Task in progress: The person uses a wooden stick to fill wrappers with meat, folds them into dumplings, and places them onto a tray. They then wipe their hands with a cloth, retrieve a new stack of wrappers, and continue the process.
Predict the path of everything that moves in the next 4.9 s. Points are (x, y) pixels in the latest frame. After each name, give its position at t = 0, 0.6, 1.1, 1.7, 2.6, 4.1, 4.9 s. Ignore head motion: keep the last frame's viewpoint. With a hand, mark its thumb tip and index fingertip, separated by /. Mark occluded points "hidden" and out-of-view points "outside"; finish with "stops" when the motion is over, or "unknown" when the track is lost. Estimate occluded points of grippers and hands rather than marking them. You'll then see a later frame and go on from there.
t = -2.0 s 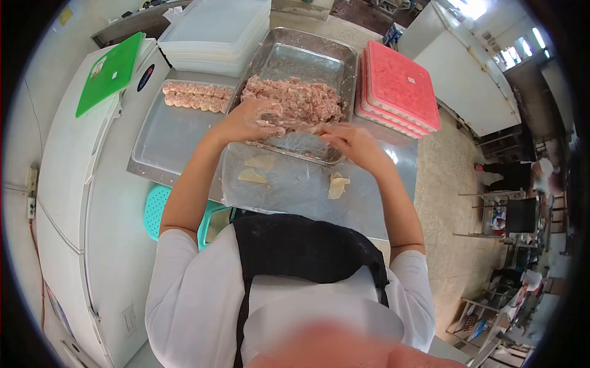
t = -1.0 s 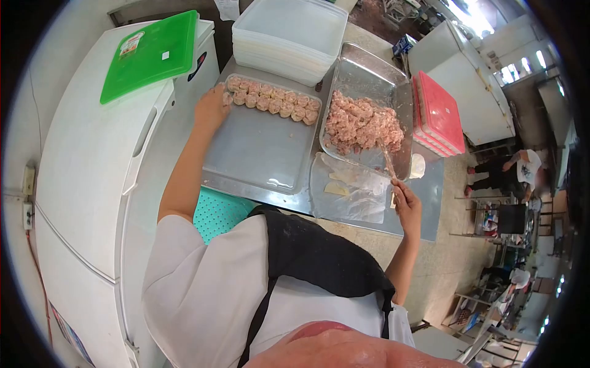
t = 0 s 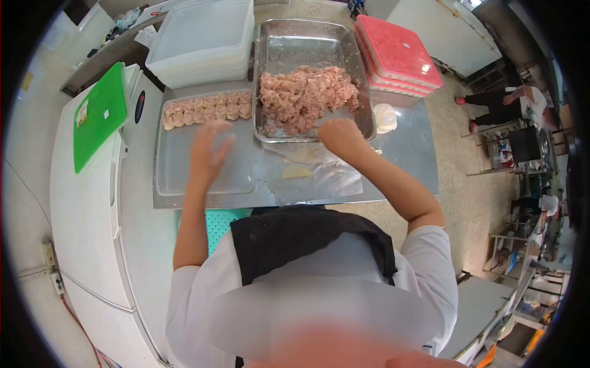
wooden stick: (314, 132) (352, 124) (331, 134) (305, 125) (339, 119) (358, 102) (347, 106)
dumpling wrapper / meat dumpling: (296, 172) (294, 157) (261, 149) (245, 126) (291, 105) (311, 99) (277, 110)
left hand: (231, 139)/(227, 126) (299, 162)/(297, 158) (270, 145)/(264, 138) (230, 117)/(240, 112) (265, 89)/(291, 83) (325, 109)/(312, 90) (298, 127)/(285, 106)
right hand: (327, 135)/(329, 136) (367, 120)/(369, 120) (346, 138)/(351, 138) (317, 128)/(318, 133) (356, 130)/(353, 120) (375, 105)/(370, 99) (361, 115)/(362, 106)

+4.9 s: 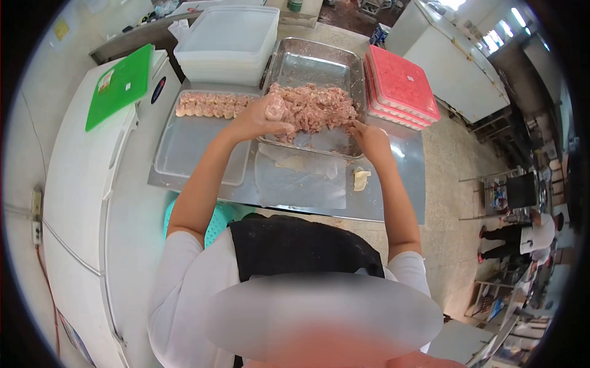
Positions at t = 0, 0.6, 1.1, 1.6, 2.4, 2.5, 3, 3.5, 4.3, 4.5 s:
wooden stick: (341, 121) (320, 124) (353, 143) (317, 126) (302, 119) (293, 136) (306, 148) (289, 147) (312, 121) (321, 120)
dumpling wrapper / meat dumpling: (275, 109) (226, 107) (247, 122) stops
dumpling wrapper / meat dumpling: (290, 163) (290, 163) (290, 163) (290, 163) (290, 163) (292, 164) (282, 160) (249, 126) (287, 111) (294, 111)
left hand: (289, 125)/(283, 107) (229, 125)/(232, 107) (247, 129)/(243, 112) (238, 136)/(236, 129) (293, 174)/(294, 168) (296, 167)/(296, 160) (278, 155)/(276, 154) (244, 128)/(247, 119) (263, 94)/(289, 87) (276, 91)/(302, 86)
right hand: (352, 131)/(355, 124) (317, 148)/(315, 142) (346, 164)/(340, 161) (331, 125)/(338, 130) (334, 124)/(334, 125) (323, 132)/(324, 133) (333, 142)/(336, 144) (303, 143)/(307, 146) (340, 132)/(339, 123) (358, 132)/(359, 123)

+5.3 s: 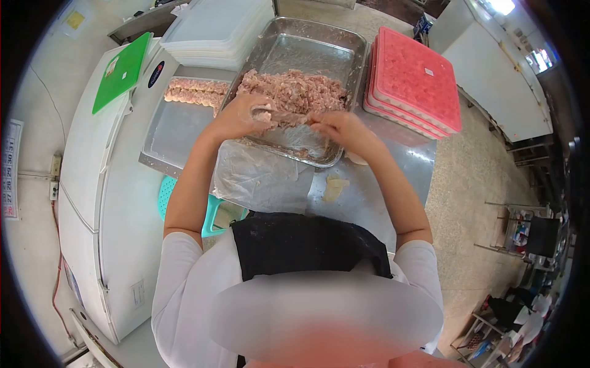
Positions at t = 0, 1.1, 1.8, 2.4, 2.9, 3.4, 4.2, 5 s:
wooden stick: (289, 117) (270, 112) (291, 133) (313, 142) stops
dumpling wrapper / meat dumpling: (261, 113) (211, 122) (193, 118) (210, 112) stops
thin translucent plastic sheet: (263, 180) (263, 180) (263, 180) (255, 178) (247, 179) (267, 198) (229, 260) (305, 330)
pale wrapper scraps: (335, 190) (335, 190) (335, 190) (335, 190) (327, 185) (285, 201) hidden hidden
left hand: (266, 129)/(270, 106) (215, 137)/(217, 108) (194, 128)/(193, 114) (198, 154)/(204, 131) (236, 178)/(239, 167) (262, 196)/(272, 189) (191, 257)/(230, 263) (159, 244)/(162, 242)
right hand: (317, 129)/(312, 118) (267, 140)/(274, 126) (267, 149)/(271, 136) (248, 187)/(255, 178) (307, 193)/(314, 175) (289, 219)/(286, 209) (214, 291)/(213, 282) (303, 327)/(303, 329)

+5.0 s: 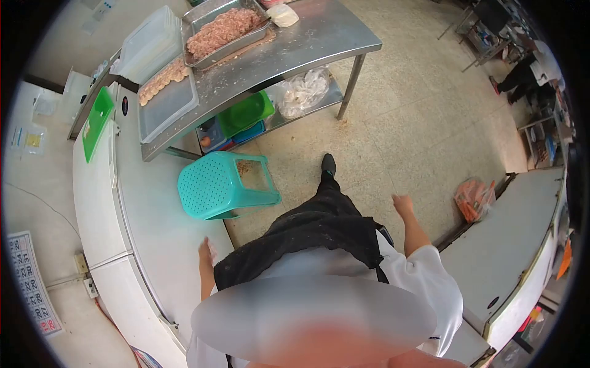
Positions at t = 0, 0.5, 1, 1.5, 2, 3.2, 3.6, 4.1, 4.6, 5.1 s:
thin translucent plastic sheet: (397, 203) (391, 187) (339, 115) (348, 108) (356, 102) hidden hidden hidden hidden hidden
left hand: (203, 235)/(207, 236) (214, 252)/(215, 253) (235, 268)/(233, 268) (231, 255)/(230, 256) (275, 230)/(269, 232) (265, 239)/(263, 241) (322, 254)/(322, 259) (331, 236)/(330, 239) (329, 233)/(329, 236) (315, 239)/(313, 242)
right hand: (391, 195)/(395, 202) (384, 169)/(394, 172) (335, 105)/(335, 110) (382, 171)/(387, 174) (353, 102)/(354, 103) (330, 112)/(329, 105) (302, 103)/(302, 95) (271, 79)/(270, 76) (299, 102)/(296, 96) (298, 124)/(300, 124)

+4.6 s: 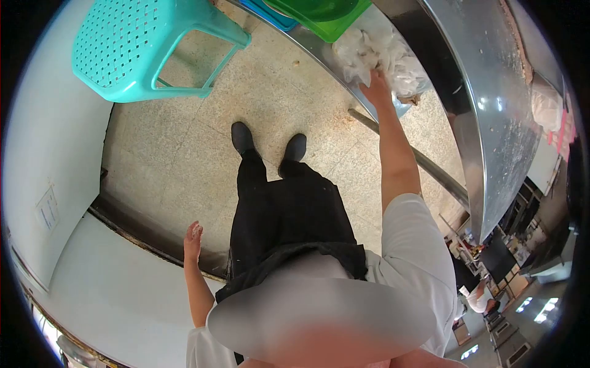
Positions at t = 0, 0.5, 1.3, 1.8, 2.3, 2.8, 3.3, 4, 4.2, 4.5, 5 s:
left hand: (201, 227)/(198, 222) (178, 237)/(175, 229) unknown
right hand: (365, 77)/(372, 67) (327, 132)/(330, 131) unknown

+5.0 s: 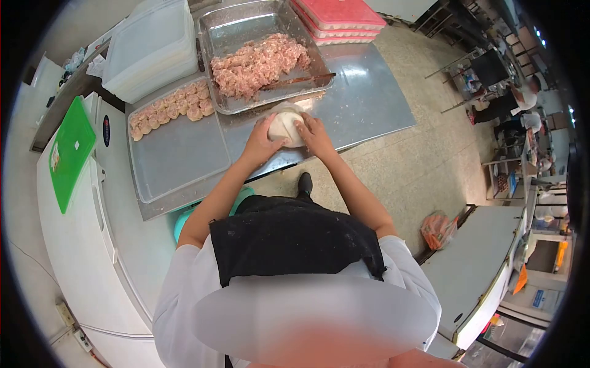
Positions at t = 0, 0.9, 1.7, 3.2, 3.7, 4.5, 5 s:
stack of round wrappers: (288, 129) (290, 127) (290, 124) (288, 125) (279, 129) (298, 109) (281, 107)
thin translucent plastic wrap: (288, 120) (290, 125) (289, 140) (287, 154) stops
left hand: (287, 141)/(276, 113) (291, 149)/(290, 111) (277, 150)/(278, 115) (270, 118)/(273, 111) (235, 120)/(237, 118) (299, 108)/(293, 93) (229, 97)/(277, 95)
right hand: (297, 124)/(301, 115) (295, 131)/(302, 113) (299, 162)/(297, 156) (295, 128)/(299, 110) (284, 146)/(278, 125) (307, 102)/(304, 90) (284, 109)/(284, 96)

